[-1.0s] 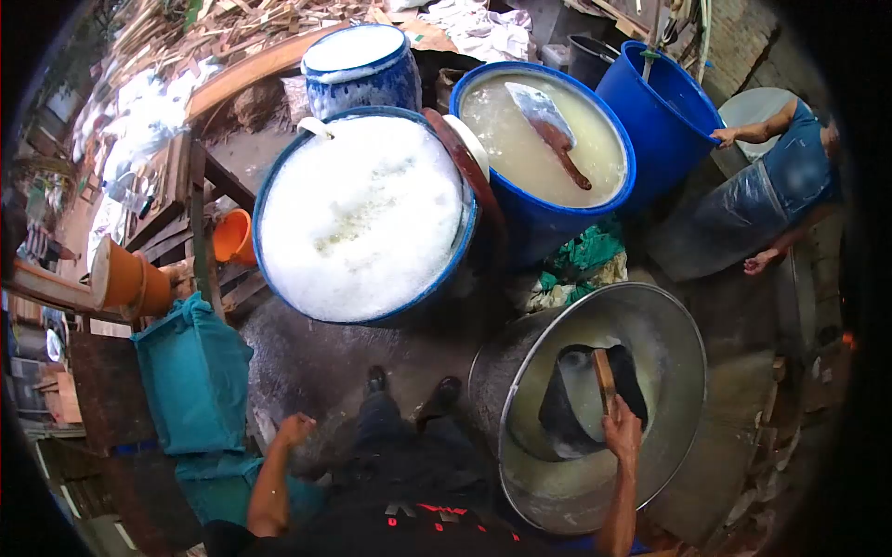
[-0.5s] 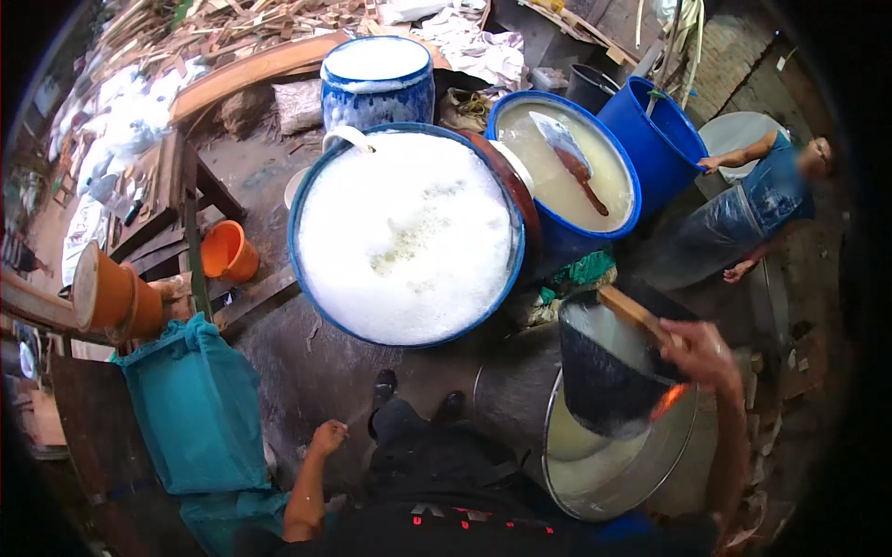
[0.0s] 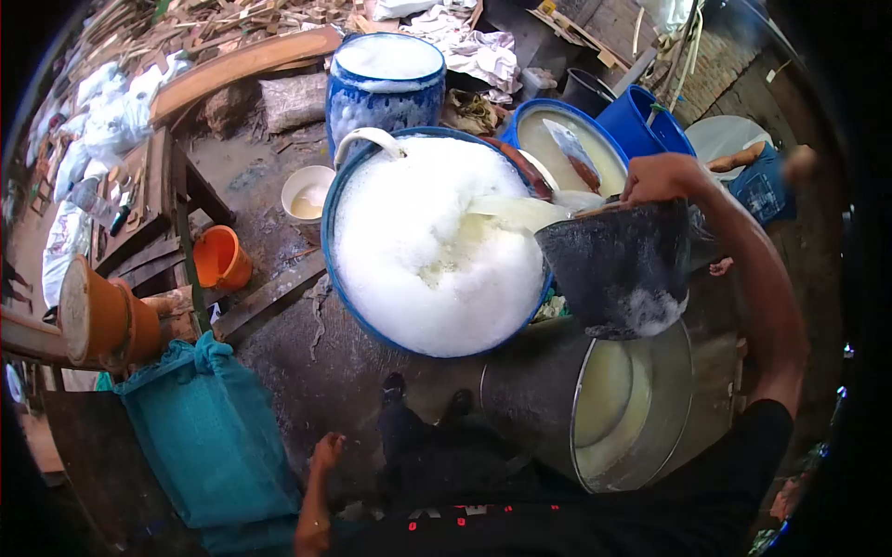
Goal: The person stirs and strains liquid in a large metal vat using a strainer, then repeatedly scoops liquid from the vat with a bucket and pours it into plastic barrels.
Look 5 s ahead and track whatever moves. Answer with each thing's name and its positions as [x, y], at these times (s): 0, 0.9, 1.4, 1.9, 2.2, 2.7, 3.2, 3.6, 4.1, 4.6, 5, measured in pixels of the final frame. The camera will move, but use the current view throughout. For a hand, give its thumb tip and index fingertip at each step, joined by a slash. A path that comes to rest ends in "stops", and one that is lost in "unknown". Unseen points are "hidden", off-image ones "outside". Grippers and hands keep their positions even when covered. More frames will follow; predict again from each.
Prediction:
black bucket with wooden handle: [617, 265] [661, 241] [594, 193] [511, 116] [442, 82] [470, 127] [518, 190] [573, 255] [450, 179] [489, 253] [519, 258]
left hand: [344, 436]/[341, 435] [319, 405]/[320, 402] [479, 201]/[511, 135] [477, 98]/[512, 67] [416, 82]/[439, 58] [446, 127]/[465, 105] [493, 191]/[513, 165] [550, 260]/[567, 229] [424, 191]/[436, 146] [468, 266]/[477, 231] [486, 265]/[482, 217]
right hand: [631, 200]/[629, 193] [636, 159]/[637, 142] [626, 200]/[607, 163] [697, 275]/[718, 254] [602, 438]/[604, 432] [521, 520]/[520, 517] [539, 493]/[537, 489] [529, 500]/[527, 495] [545, 490]/[543, 484] [531, 496]/[529, 492] [516, 501]/[514, 496]

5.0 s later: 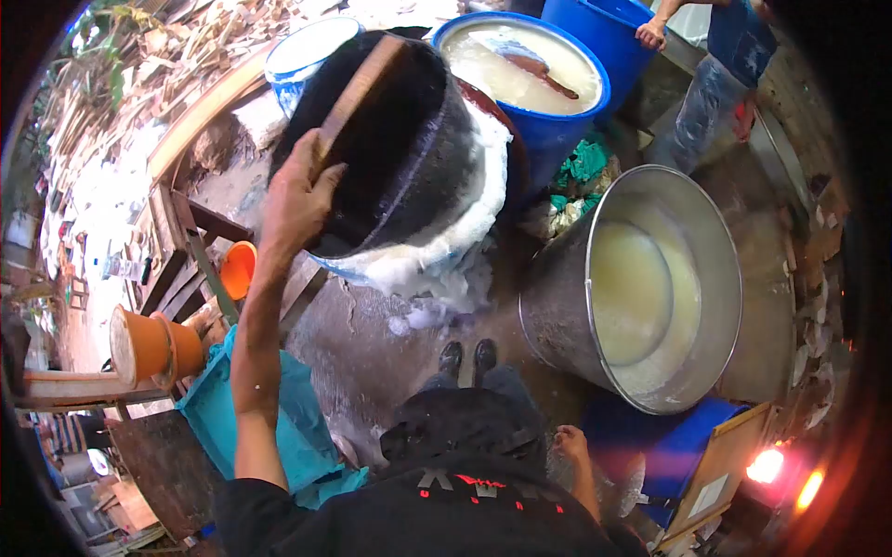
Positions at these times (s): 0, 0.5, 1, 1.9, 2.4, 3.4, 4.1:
black bucket with wooden handle: [374, 146] [314, 192] [445, 133] [399, 80] [450, 122] [659, 248] [683, 290]
left hand: [337, 164]/[319, 129] [306, 207]/[295, 177] [429, 146]/[411, 121] [399, 91]/[382, 73] [442, 137]/[430, 111] [643, 245]/[657, 229] [427, 487]/[422, 492]
right hand: [559, 430]/[558, 424] [561, 425]/[558, 420] [554, 437]/[551, 435] [558, 437]/[557, 432] [558, 434]/[556, 429] [689, 270]/[688, 233] [673, 291]/[672, 287]

